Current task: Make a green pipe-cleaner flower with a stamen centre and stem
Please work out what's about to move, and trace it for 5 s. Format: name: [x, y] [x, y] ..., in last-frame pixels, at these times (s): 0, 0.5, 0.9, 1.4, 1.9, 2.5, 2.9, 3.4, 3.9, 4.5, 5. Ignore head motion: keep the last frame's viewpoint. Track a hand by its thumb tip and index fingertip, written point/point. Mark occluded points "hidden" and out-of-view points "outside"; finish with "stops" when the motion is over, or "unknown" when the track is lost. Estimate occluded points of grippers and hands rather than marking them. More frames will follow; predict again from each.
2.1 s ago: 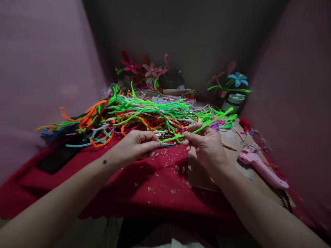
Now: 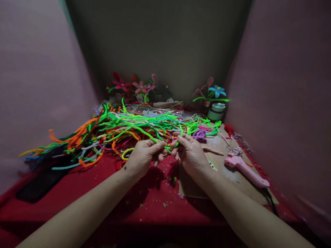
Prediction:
green pipe cleaner: [172, 147] [174, 143] [171, 140] [166, 145] [163, 143] [161, 142] [159, 141] [157, 140] [160, 141] [162, 135] [160, 138]
left hand: [166, 142]/[168, 147] [161, 140]/[165, 145] [159, 137]/[162, 140] [161, 141]/[161, 143] [165, 144]/[166, 144] [166, 147]/[167, 149] [161, 140]/[160, 139] [161, 140]/[160, 142] [163, 138]/[159, 146] [167, 132]/[160, 139] [164, 136]/[159, 142]
right hand: [177, 135]/[176, 133] [186, 129]/[187, 129] [190, 124]/[188, 125] [173, 139]/[172, 136] [163, 150]/[161, 155] [164, 150]/[163, 154] [162, 152]/[164, 150] [161, 153]/[166, 152] [162, 154]/[167, 151] [161, 150]/[166, 153] [163, 154]/[164, 151]

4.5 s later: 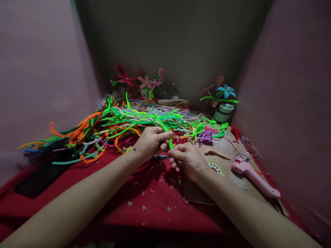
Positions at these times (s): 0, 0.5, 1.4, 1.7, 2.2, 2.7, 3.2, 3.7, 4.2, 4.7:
green pipe cleaner: [168, 135] [166, 138] [166, 143] [168, 146] [168, 146] [174, 146] [173, 146] [173, 145] [176, 146] [174, 147]
left hand: [174, 132]/[166, 139] [170, 136]/[164, 142] [172, 140]/[166, 143] [174, 144]/[167, 146] [174, 145]/[166, 147] [175, 145]/[171, 148] [174, 145]/[167, 151] [174, 144]/[168, 150] [173, 148]/[176, 151] [172, 150]/[171, 153]
right hand: [167, 151]/[172, 154] [169, 155]/[170, 152] [169, 153]/[167, 154] [169, 153]/[170, 155] [169, 153]/[168, 155] [173, 150]/[175, 155] [173, 152]/[174, 155] [174, 151]/[176, 155] [177, 151]/[178, 154] [174, 153]/[177, 158]

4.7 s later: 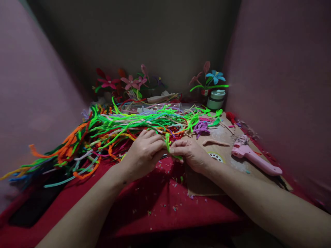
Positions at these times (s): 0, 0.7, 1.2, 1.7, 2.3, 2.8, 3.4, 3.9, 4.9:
right hand: [170, 152]/[174, 157] [169, 152]/[173, 157] [170, 154]/[172, 156] [169, 156]/[171, 159] [171, 155]/[171, 163] [169, 151]/[169, 157] [170, 149]/[171, 153] [171, 152]/[173, 155] [167, 147]/[170, 154]

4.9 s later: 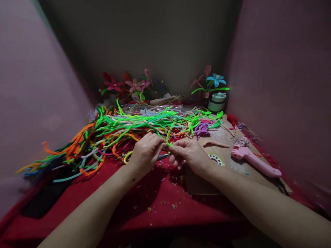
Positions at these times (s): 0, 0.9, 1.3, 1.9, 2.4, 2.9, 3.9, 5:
green pipe cleaner: [169, 143] [169, 152] [168, 151] [168, 154] [170, 152] [167, 151] [167, 148] [171, 148]
left hand: [166, 144]/[166, 147] [168, 148]/[166, 156] [170, 145]/[167, 151] [170, 145]/[167, 150] [171, 146]/[167, 153] [169, 142]/[161, 151] [172, 145]/[164, 151] [170, 141]/[169, 143]
right hand: [168, 147]/[170, 154] [168, 155]/[171, 163] [167, 152]/[167, 158] [164, 158]/[165, 163] [165, 154]/[168, 162] [167, 156]/[170, 160] [168, 153]/[171, 156] [169, 147]/[171, 151]

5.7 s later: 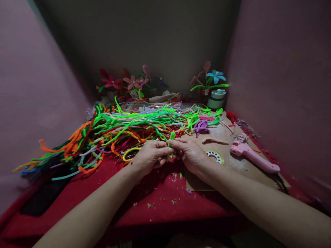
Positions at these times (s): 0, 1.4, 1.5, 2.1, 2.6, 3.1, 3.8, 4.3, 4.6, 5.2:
green pipe cleaner: [171, 143] [174, 145] [174, 145] [176, 141] [176, 141] [174, 143] [178, 142] [177, 145] [175, 146] [173, 146]
left hand: [174, 149]/[172, 155] [176, 153]/[174, 162] [176, 153]/[174, 161] [171, 143]/[172, 145] [174, 151]/[173, 153] [176, 154]/[171, 160] [167, 146]/[174, 145] [173, 153]/[180, 155] [170, 152]/[174, 154] [168, 157]/[170, 159]
right hand: [168, 143]/[171, 146] [170, 141]/[175, 146] [171, 141]/[176, 145] [177, 134]/[180, 136] [176, 135]/[179, 137] [175, 139]/[179, 140] [176, 137]/[178, 136] [172, 142]/[176, 144] [171, 145]/[175, 148] [171, 148]/[177, 155]

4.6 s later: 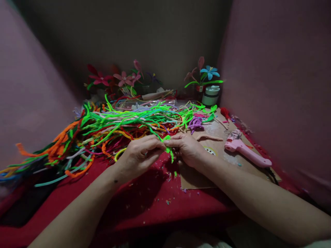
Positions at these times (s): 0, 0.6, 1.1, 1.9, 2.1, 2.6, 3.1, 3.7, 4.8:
left hand: [163, 151]/[167, 154] [161, 157]/[164, 159] [164, 159]/[165, 161] [173, 164]/[175, 161] [171, 157]/[172, 148] [169, 151]/[162, 156] [162, 153]/[161, 160] [168, 154]/[161, 156] [166, 153]/[167, 152]
right hand: [164, 144]/[168, 147] [165, 147]/[170, 154] [164, 149]/[169, 154] [165, 150]/[169, 153] [164, 147]/[169, 149] [165, 142]/[168, 144] [168, 145]/[169, 150] [163, 146]/[166, 150] [164, 140]/[168, 143]

